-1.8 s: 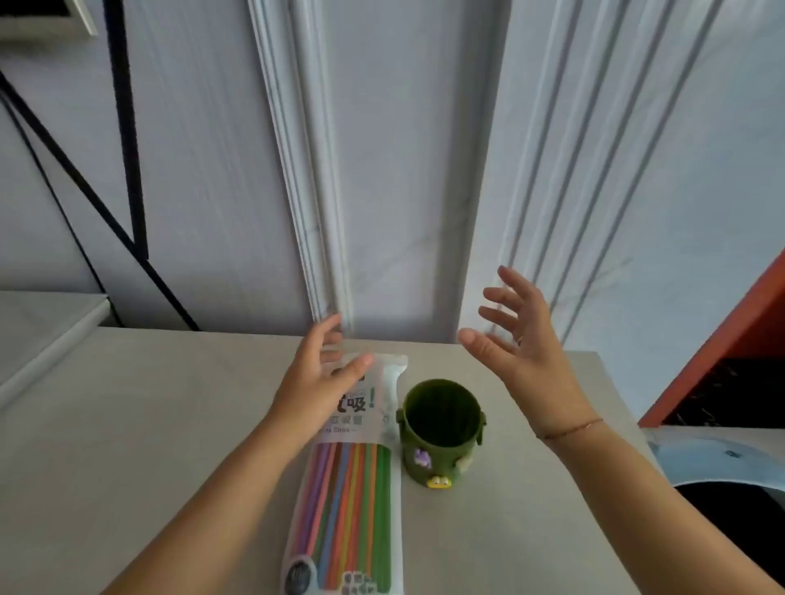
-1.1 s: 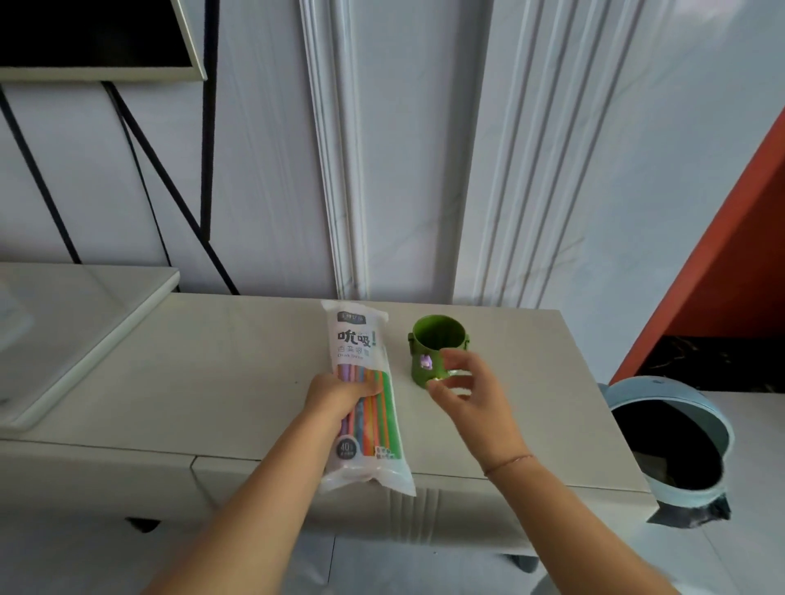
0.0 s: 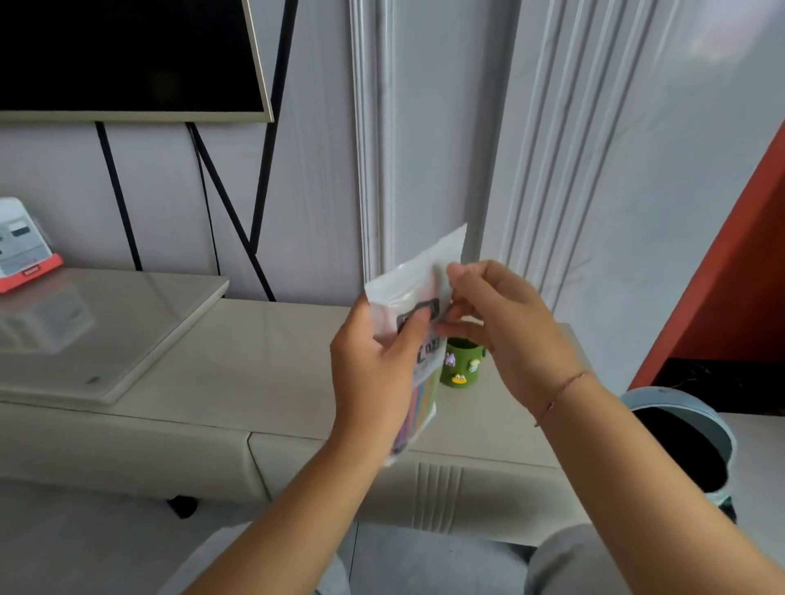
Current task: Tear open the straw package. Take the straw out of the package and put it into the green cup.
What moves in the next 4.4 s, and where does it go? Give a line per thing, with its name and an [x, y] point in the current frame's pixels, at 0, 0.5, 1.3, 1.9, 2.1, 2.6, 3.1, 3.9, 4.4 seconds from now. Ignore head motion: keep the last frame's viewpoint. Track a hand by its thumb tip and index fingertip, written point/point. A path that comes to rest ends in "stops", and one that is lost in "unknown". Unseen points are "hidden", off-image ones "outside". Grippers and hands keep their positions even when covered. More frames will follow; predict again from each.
plastic straw package: [417, 350] [411, 343] [405, 347] [406, 346] [405, 346] [406, 340] [391, 319] [361, 305] [350, 274]
left hand: [426, 308]/[414, 298] [405, 265]/[431, 269] [408, 275]/[413, 297] [376, 267]/[376, 286] [403, 267]/[398, 288] [392, 257]/[395, 300] [382, 304]/[417, 315] [376, 300]/[372, 289] [376, 283]/[364, 259]
right hand: [447, 270]/[447, 288] [419, 266]/[415, 291] [409, 285]/[406, 298] [463, 274]/[462, 287] [440, 284]/[438, 280] [461, 288]/[440, 290] [463, 313]/[445, 310] [464, 311]/[448, 308] [458, 315]/[439, 315]

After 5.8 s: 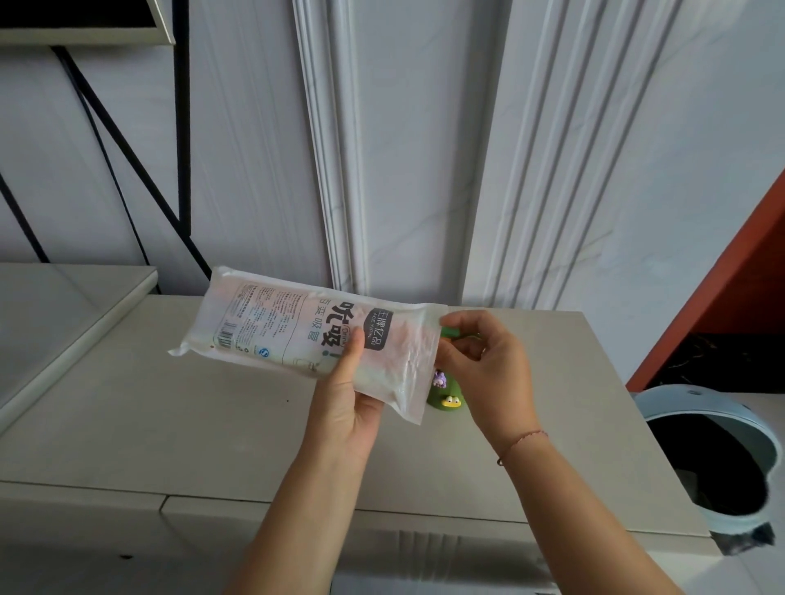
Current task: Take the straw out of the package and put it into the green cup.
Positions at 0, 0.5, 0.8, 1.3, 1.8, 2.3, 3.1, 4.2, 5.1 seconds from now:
plastic straw package: [312, 334] [287, 330] [312, 337] [300, 338] [295, 345] [293, 345] [290, 349] [251, 353] [285, 352]
bunch of green, orange and yellow straws: [446, 332] [440, 310] [444, 316] [437, 309] [463, 313] [466, 317] [496, 315] [619, 286] [522, 310]
left hand: [366, 328]/[359, 312] [335, 308]/[329, 300] [358, 315]/[353, 306] [354, 314]/[344, 304] [351, 322]/[337, 314] [342, 318]/[333, 316] [348, 326]/[331, 321] [312, 323]/[301, 321] [345, 327]/[329, 326]
right hand: [432, 342]/[442, 329] [487, 318]/[481, 308] [461, 310]/[442, 310] [456, 314]/[451, 320] [489, 302]/[494, 310] [478, 297]/[467, 320] [477, 300]/[461, 303] [597, 268]/[587, 276] [482, 319]/[487, 322]

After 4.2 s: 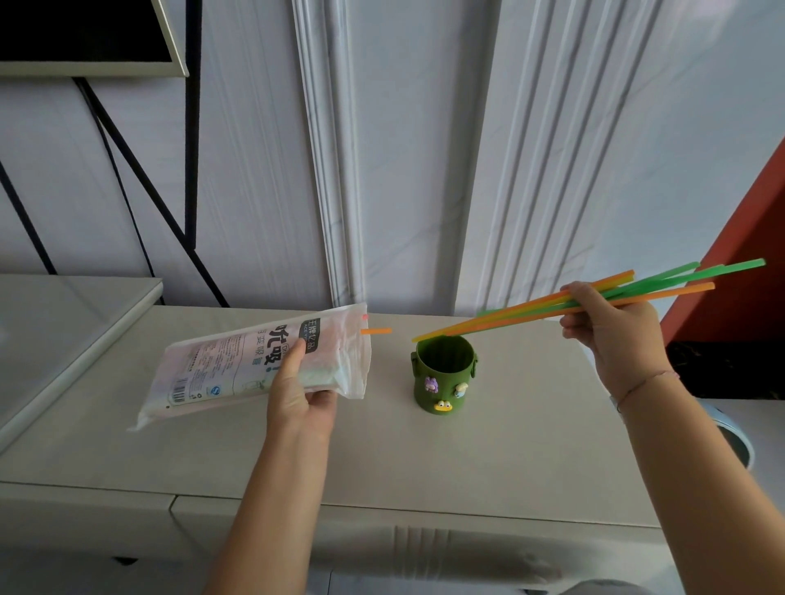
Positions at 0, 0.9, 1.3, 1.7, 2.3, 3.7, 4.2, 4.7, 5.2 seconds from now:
plastic straw package: [258, 361] [289, 360] [303, 357] [295, 316] [288, 350] [253, 380] [275, 377] [295, 367] [300, 308]
bunch of green, orange and yellow straws: [579, 301] [501, 319] [506, 324] stops
bunch of orange and pink straws: hidden hidden hidden hidden [437, 371] [546, 340] [541, 334] [520, 330] [520, 330]
left hand: [314, 333]/[304, 330] [344, 336]/[329, 335] [362, 339]/[343, 335] [381, 342]/[351, 318] [357, 347]/[335, 335] [316, 358]/[306, 355] [337, 357]/[324, 354] [359, 354]/[338, 350] [400, 357]/[360, 327]
right hand: [572, 282]/[564, 289] [471, 329]/[476, 331] [478, 365]/[478, 366] [456, 353]/[431, 360] [425, 361]/[418, 365] [536, 317]/[521, 321] [519, 321]/[508, 331] [476, 353]/[487, 349] [447, 378]/[441, 385]

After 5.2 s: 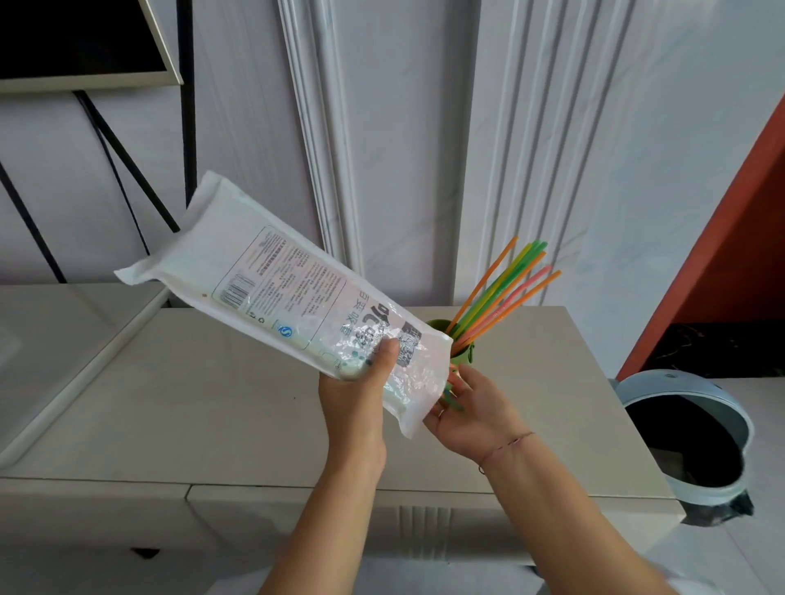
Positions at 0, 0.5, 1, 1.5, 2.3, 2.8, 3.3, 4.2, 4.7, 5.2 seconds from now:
plastic straw package: [298, 301] [314, 367] [316, 371] [312, 372] [301, 369] [287, 377] [291, 378] [296, 368] [291, 376] [290, 384]
bunch of pink straws: hidden [431, 353] [440, 342] [447, 344] [497, 330] [536, 308] [495, 313] stops
left hand: [395, 343]/[357, 317] [364, 347]/[352, 343] [362, 351]/[354, 348] [358, 351]/[346, 349] [357, 352]/[345, 347] [340, 354]/[332, 352] [348, 357]/[333, 355] [352, 352]/[337, 351] [344, 354]/[338, 352] [341, 360]/[330, 361]
right hand: [443, 363]/[438, 369] [440, 344]/[432, 348] [484, 325]/[479, 341] [479, 333]/[476, 336] [498, 318]/[487, 320] [541, 297]/[536, 296] [482, 320]/[478, 326] [478, 347]/[471, 354] [450, 361]/[443, 359] [461, 342]/[445, 340]

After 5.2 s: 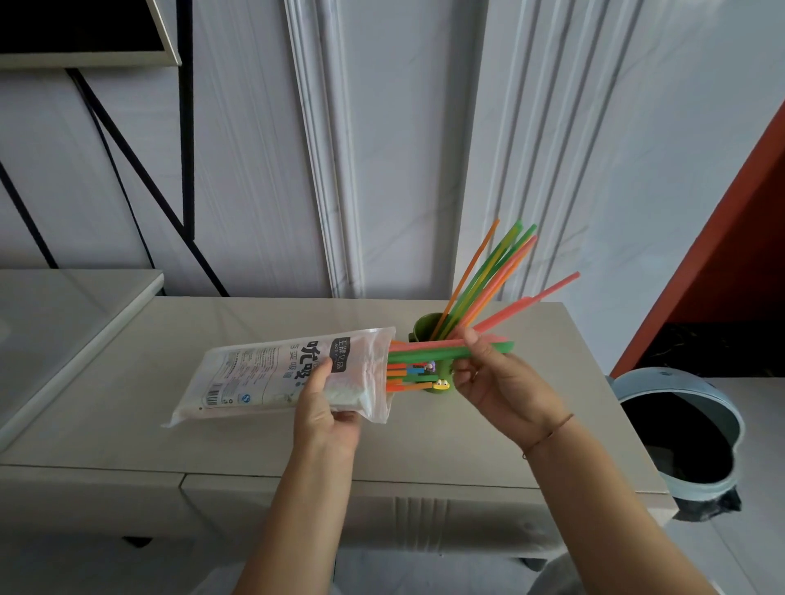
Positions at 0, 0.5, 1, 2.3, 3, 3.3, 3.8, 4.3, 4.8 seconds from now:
plastic straw package: [287, 374] [284, 376] [304, 372] [248, 386] [266, 378] [277, 370] [235, 386] [246, 387] [257, 388]
bunch of green and pink straws: [429, 351] [446, 347] [471, 342] [576, 301] [539, 306] [510, 313] [556, 302] [533, 295] [505, 305]
left hand: [340, 351]/[328, 352] [339, 352]/[328, 351] [363, 351]/[354, 350] [301, 354]/[294, 353] [318, 349]/[311, 350] [335, 348]/[330, 343] [297, 357]/[285, 356] [306, 360]/[294, 358] [316, 362]/[307, 358]
right hand: [463, 335]/[447, 332] [470, 330]/[462, 332] [447, 331]/[437, 332] [566, 284]/[560, 289] [534, 290]/[527, 295] [501, 298]/[492, 304] [550, 287]/[542, 293] [511, 291]/[509, 303] [484, 305]/[491, 312]

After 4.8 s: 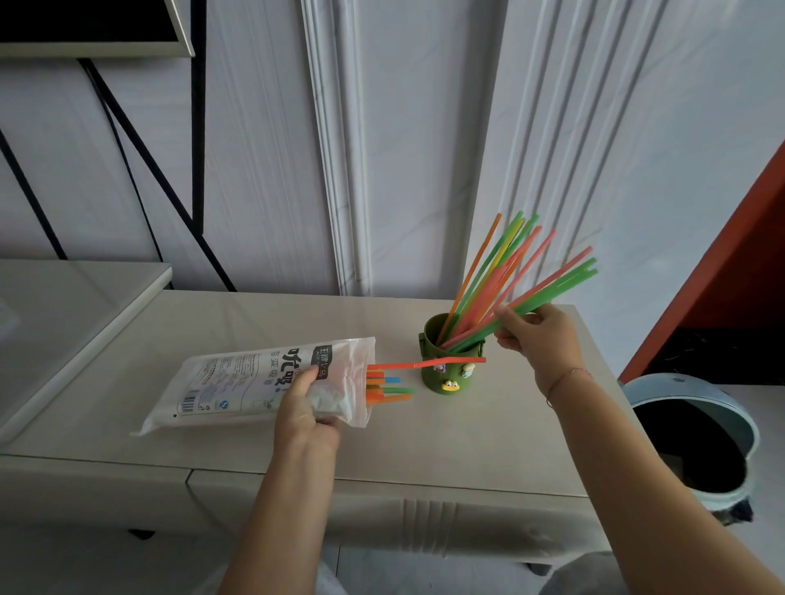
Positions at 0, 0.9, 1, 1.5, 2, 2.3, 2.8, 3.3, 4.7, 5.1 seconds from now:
plastic straw package: [265, 384] [277, 351] [285, 341] [288, 361] [291, 369] [290, 369] [287, 373] [287, 373] [254, 389] [253, 391]
bunch of blue, red, green and orange straws: [392, 383] [426, 381] [435, 386] [430, 365] [431, 352] [430, 351] [449, 346] [449, 351] [533, 319] [594, 292]
left hand: [325, 360]/[316, 356] [352, 346]/[332, 341] [360, 344]/[338, 336] [352, 345]/[339, 342] [346, 347]/[336, 344] [344, 347]/[332, 343] [343, 351]/[328, 348] [343, 348]/[332, 346] [310, 357]/[301, 354] [313, 359]/[303, 357]
right hand: [498, 306]/[504, 314] [488, 355]/[464, 362] [466, 361]/[441, 367] [453, 359]/[451, 363] [464, 341]/[457, 341] [462, 332]/[461, 338] [487, 314]/[483, 320] [462, 330]/[455, 334] [541, 299]/[529, 307] [581, 275]/[571, 285]

